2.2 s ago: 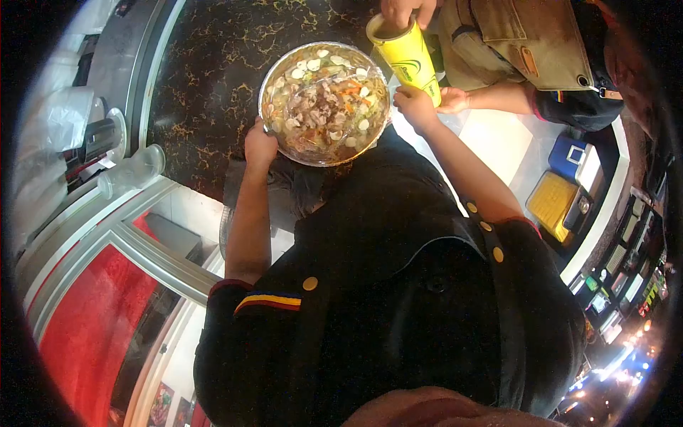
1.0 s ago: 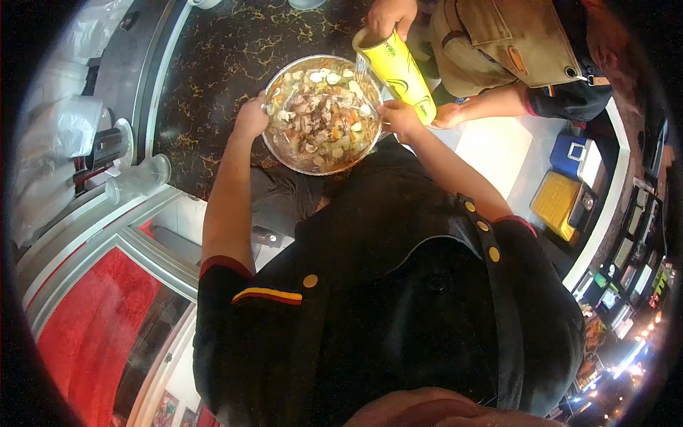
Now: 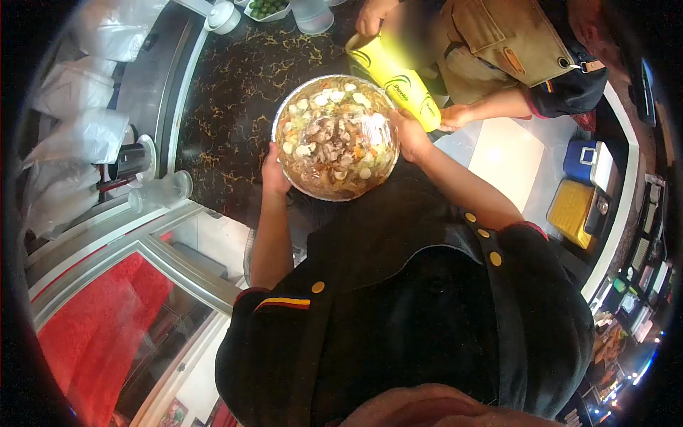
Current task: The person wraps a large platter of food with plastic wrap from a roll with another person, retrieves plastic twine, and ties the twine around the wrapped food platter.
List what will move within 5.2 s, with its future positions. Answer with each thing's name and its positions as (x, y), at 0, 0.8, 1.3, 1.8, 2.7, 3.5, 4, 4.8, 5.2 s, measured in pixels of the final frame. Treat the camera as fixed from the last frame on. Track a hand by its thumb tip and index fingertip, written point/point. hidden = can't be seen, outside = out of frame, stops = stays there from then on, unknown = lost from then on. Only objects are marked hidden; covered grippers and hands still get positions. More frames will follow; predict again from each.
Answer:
round foil platter of food: (336, 138) (323, 112) (327, 120) (329, 113) (358, 123) (378, 159) (352, 141) (343, 126) (343, 126)
left hand: (272, 143)/(290, 137) (201, 153)/(224, 128) (204, 161)/(226, 132) (212, 119)/(238, 104) (283, 93)/(291, 89) (266, 120)/(268, 114) (238, 135)/(241, 126) (260, 117)/(272, 111) (272, 108)/(281, 110)
right hand: (390, 113)/(386, 116) (432, 49)/(416, 63) (426, 50)/(421, 65) (426, 52)/(421, 63) (417, 75)/(422, 76) (402, 112)/(408, 110) (388, 112)/(391, 116) (384, 118)/(390, 108) (490, 156)/(475, 157)

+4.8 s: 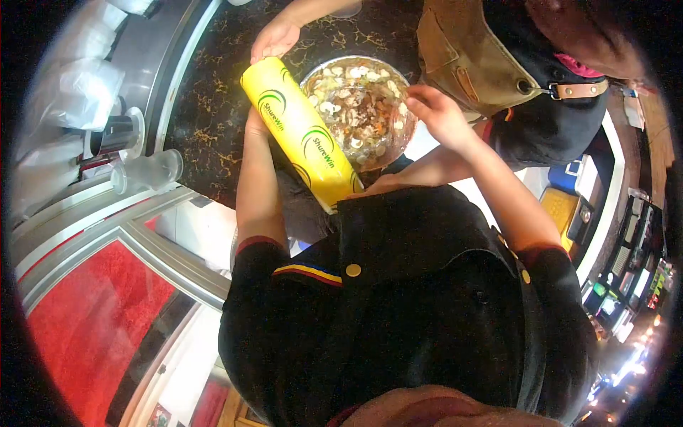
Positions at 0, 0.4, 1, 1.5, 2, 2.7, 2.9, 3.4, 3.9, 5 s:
round foil platter of food: (360, 111) (360, 111) (360, 111) (360, 111) (360, 111) (360, 111) (360, 111) (372, 95) (366, 105) (365, 102)
sheet of clear plastic wrap: hidden hidden hidden hidden hidden hidden hidden (417, 68) (408, 63) (414, 43)
left hand: (270, 89)/(282, 85) (280, 83)/(288, 86) (287, 83)/(285, 88) (289, 82)/(286, 86) (290, 82)/(289, 87) (295, 82)/(292, 84) (295, 97)/(291, 96) (308, 132)/(306, 137) (303, 132)/(312, 129) (410, 37)/(407, 39)
right hand: (411, 102)/(415, 94) (512, 150)/(494, 150) (500, 192)/(490, 192) (475, 206)/(474, 207) (464, 192)/(466, 194) (412, 87)/(409, 67) (406, 91)/(406, 71) (411, 84)/(412, 74) (412, 82)/(410, 80) (420, 33)/(418, 34)

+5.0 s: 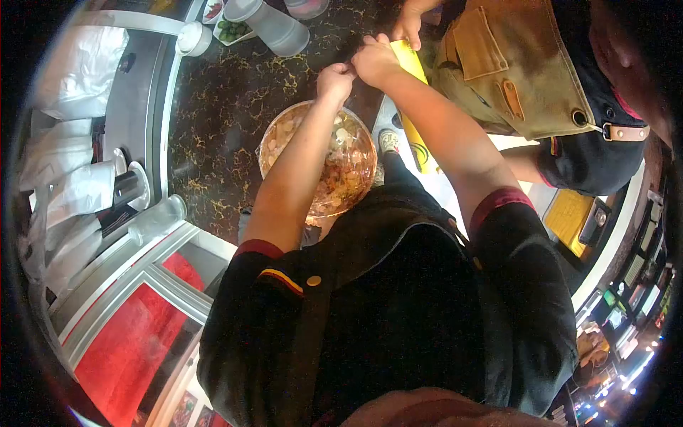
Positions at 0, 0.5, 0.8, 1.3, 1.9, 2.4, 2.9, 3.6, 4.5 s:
sheet of clear plastic wrap: (361, 77) (360, 86) (369, 92) (383, 115) (390, 131) (399, 128) (393, 134) (389, 158) hidden
left hand: (356, 70)/(355, 70) (357, 87)/(345, 73) (376, 116)/(365, 97) (378, 124)/(366, 96) (379, 125)/(365, 96) (382, 124)/(366, 95) (382, 132)/(368, 97) (389, 139)/(371, 98) (331, 94)/(319, 92)
right hand: (361, 67)/(363, 66) (360, 57)/(361, 55) (368, 65)/(370, 62) (372, 94)/(373, 89) (394, 109)/(396, 99) (416, 106)/(422, 99) (394, 107)/(397, 101) (392, 146)/(386, 153) (378, 154)/(367, 159)

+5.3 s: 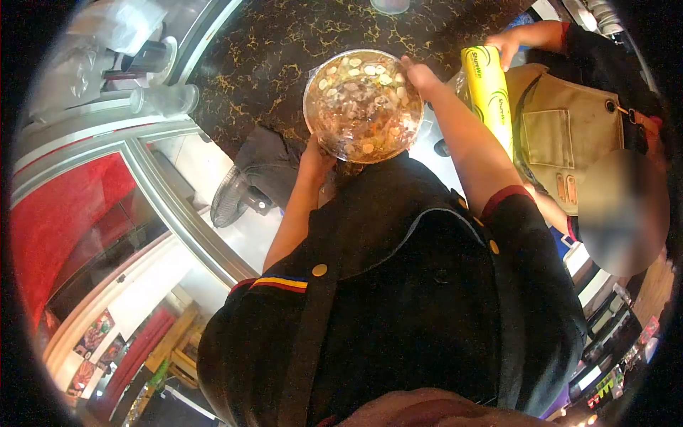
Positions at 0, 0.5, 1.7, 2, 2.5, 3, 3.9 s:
round foil platter of food: (363, 106) (360, 107) (372, 117) stops
sheet of clear plastic wrap: hidden hidden (416, 85) (408, 80) (415, 79) (409, 85) (358, 85)
left hand: (317, 136)/(330, 141) (297, 105)/(307, 103) (398, 48)/(399, 49) (386, 42)/(387, 46) (379, 48)/(384, 50) (360, 58)/(366, 60) (298, 31)/(311, 24)
right hand: (399, 55)/(404, 66) (424, 99)/(411, 102) (443, 108)/(437, 105) (447, 114)/(443, 113) (456, 96)/(443, 94) (468, 101)/(440, 94) (383, 128)/(373, 129)

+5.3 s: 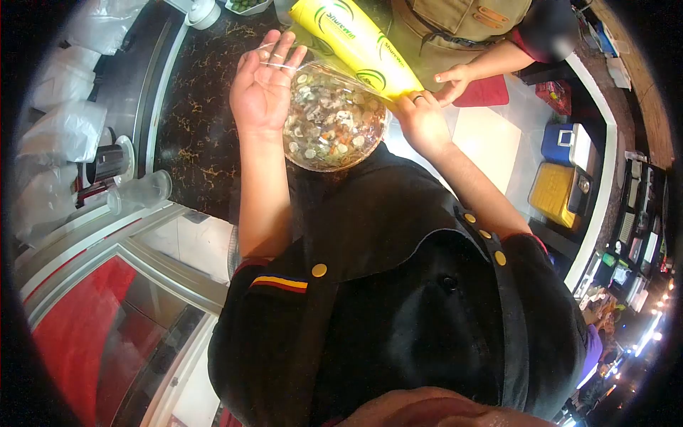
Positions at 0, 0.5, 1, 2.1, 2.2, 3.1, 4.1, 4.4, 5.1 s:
sheet of clear plastic wrap: (331, 75) (349, 84) (338, 101) (357, 14) outside (400, 46) (344, 91) (319, 109) (314, 127)
left hand: (248, 55)/(267, 41) (253, 55)/(270, 48) (251, 70)/(262, 68) outside unknown
right hand: (402, 110)/(403, 105) (422, 132)/(420, 126) (390, 162)/(392, 150) (332, 108)/(344, 99) (312, 107)/(322, 92) (365, 104)/(354, 78) (399, 158)/(398, 154) (365, 181)/(363, 179) (339, 200)/(337, 200)

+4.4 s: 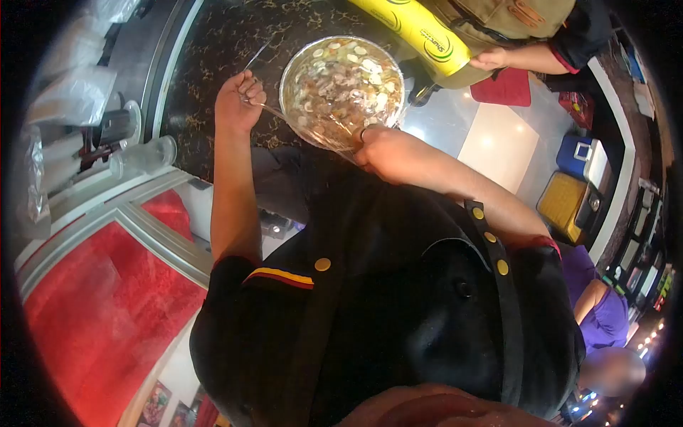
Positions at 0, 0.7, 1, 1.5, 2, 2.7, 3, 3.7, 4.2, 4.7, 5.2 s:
round foil platter of food: (341, 93) (341, 93) (341, 93) (341, 93) (341, 94) (342, 96) (342, 88) (332, 93) (340, 102) (341, 101) (343, 78)
sheet of clear plastic wrap: (331, 85) (326, 104) (325, 107) (329, 102) hidden hidden hidden hidden hidden hidden hidden
left hand: (242, 74)/(246, 74) (264, 115)/(261, 119) (270, 113)/(255, 112) (277, 108)/(265, 108) (284, 104)/(287, 103) (286, 111)/(293, 105) (278, 105)/(288, 95) (257, 86)/(253, 79) (278, 72)/(277, 70) (280, 82)/(283, 85) (270, 84)/(269, 73)
right hand: (372, 166)/(369, 164) (344, 181)/(341, 182) (345, 180)/(344, 182) (354, 170)/(351, 164) (401, 105)/(391, 110) (397, 77)/(391, 74) (403, 91)/(392, 75) (391, 105)/(385, 88) (379, 99)/(377, 90) (388, 79)/(374, 79) (470, 104)/(452, 97)

